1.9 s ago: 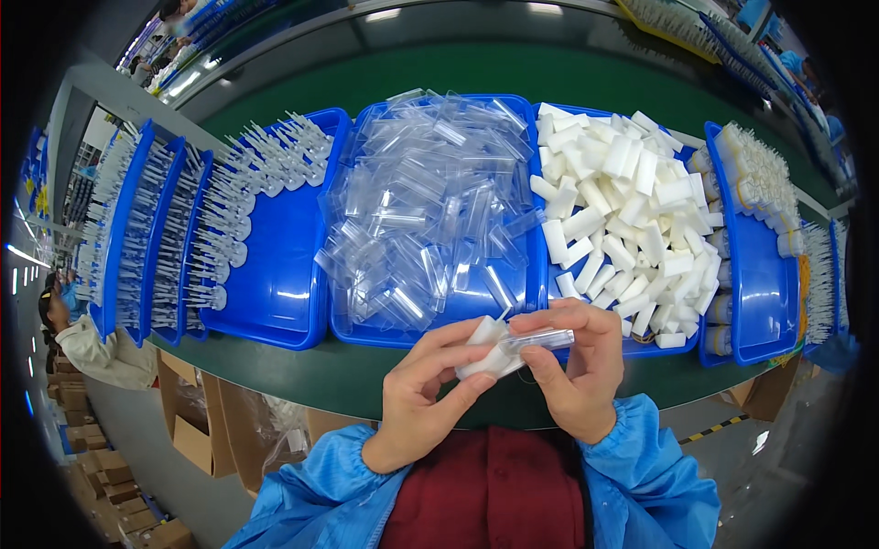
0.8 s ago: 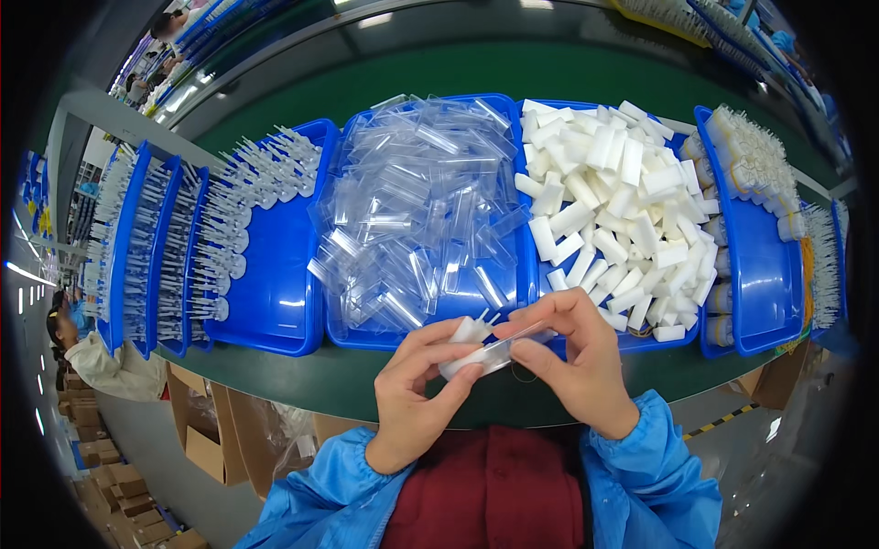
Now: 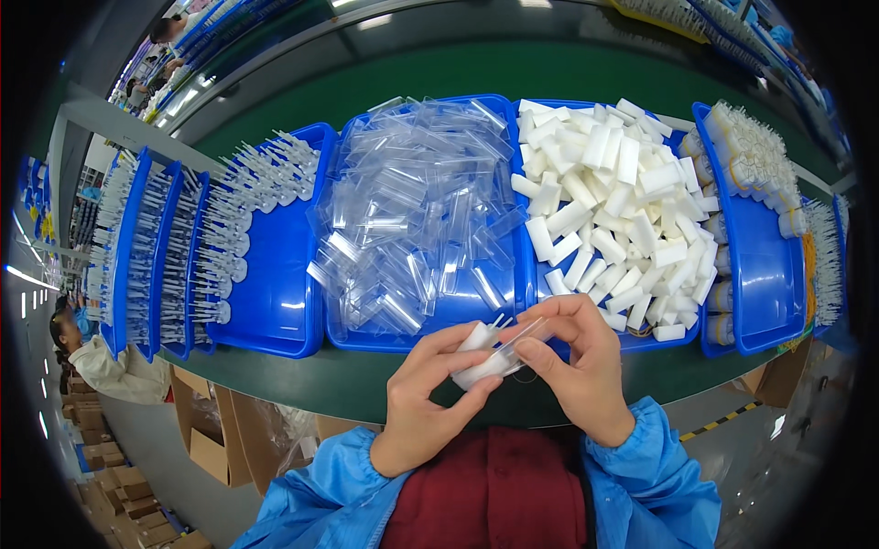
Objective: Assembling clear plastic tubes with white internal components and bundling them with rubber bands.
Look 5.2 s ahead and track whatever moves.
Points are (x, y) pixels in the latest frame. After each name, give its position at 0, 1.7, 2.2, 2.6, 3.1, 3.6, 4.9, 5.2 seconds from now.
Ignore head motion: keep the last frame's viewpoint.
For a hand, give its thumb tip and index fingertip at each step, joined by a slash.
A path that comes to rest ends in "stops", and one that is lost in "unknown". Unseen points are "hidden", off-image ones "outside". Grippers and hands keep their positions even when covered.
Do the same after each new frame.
white pronged component assembly: (483, 357) (496, 352) (447, 347) (436, 348) (463, 353) (472, 358) (453, 352) (444, 353)
clear plastic sleeve: (488, 288) (488, 288) (485, 288) (487, 310) (507, 335) (518, 365) hidden hidden
left hand: (486, 377)/(483, 354) (480, 387)/(466, 336) (444, 368)/(443, 330) (444, 376)/(439, 341) (469, 381)/(466, 343) (478, 375)/(480, 344) (447, 371)/(450, 337) (444, 376)/(445, 342)
right hand: (519, 346)/(531, 318) (499, 386)/(518, 316) (500, 319)/(507, 262) (502, 306)/(498, 245) (502, 348)/(508, 306) (504, 372)/(514, 346) (502, 280)/(511, 216) (495, 287)/(497, 229)

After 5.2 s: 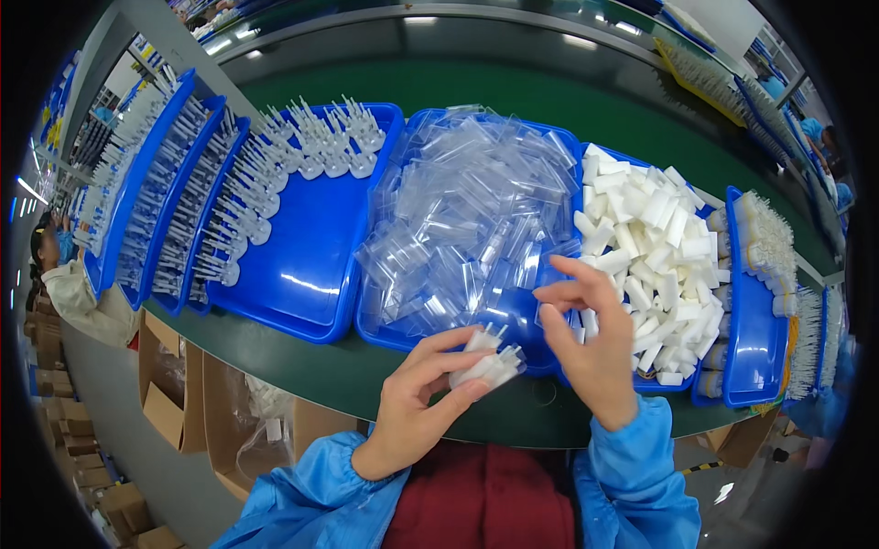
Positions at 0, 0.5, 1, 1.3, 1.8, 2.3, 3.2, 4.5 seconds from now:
white pronged component assembly: (485, 365) (507, 368) (516, 368) (520, 360) (546, 372) (543, 385) (528, 399) (541, 377)
clear plastic sleeve: (552, 307) (554, 360) (548, 369) hidden hidden hidden hidden hidden
left hand: (481, 387)/(487, 354) (503, 388)/(510, 356) (511, 386)/(519, 354) (507, 379)/(511, 340) (515, 391)/(519, 337) (522, 389)/(531, 355) (550, 429)/(556, 399) (578, 415)/(564, 398)
right hand: (544, 310)/(561, 258) (543, 373)/(569, 334) (539, 381)/(564, 349) (529, 397)/(576, 317) (528, 395)/(572, 331) (534, 413)/(560, 351) (531, 428)/(546, 374) (587, 393)/(608, 328)

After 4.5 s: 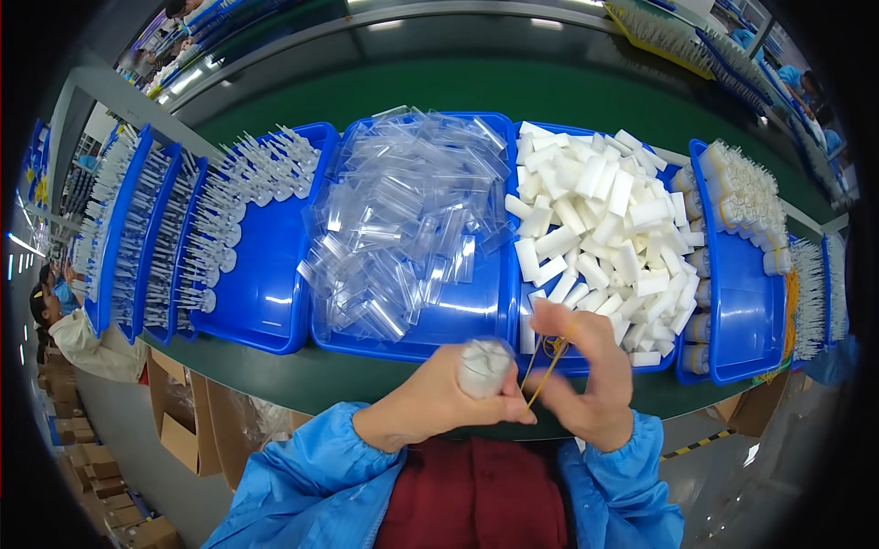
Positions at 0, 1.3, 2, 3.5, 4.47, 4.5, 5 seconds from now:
white pronged component assembly: (485, 369) (514, 396) (522, 411) (516, 389) (537, 396) (532, 394) (527, 405)
yellow rubber band: (544, 366) (493, 394) (520, 412) (516, 385) (537, 387) (532, 386) (528, 398)
left hand: (527, 407)/(513, 390) (522, 414)/(517, 320) (520, 432)/(535, 390) (514, 417)/(517, 347) (512, 441)/(521, 353) (510, 438)/(521, 352) (508, 448)/(525, 361)
right hand: (525, 385)/(539, 314) (488, 412)/(502, 377) (537, 527)/(550, 465) (507, 423)/(537, 347) (528, 457)/(561, 343) (528, 458)/(564, 338) (525, 443)/(543, 365)

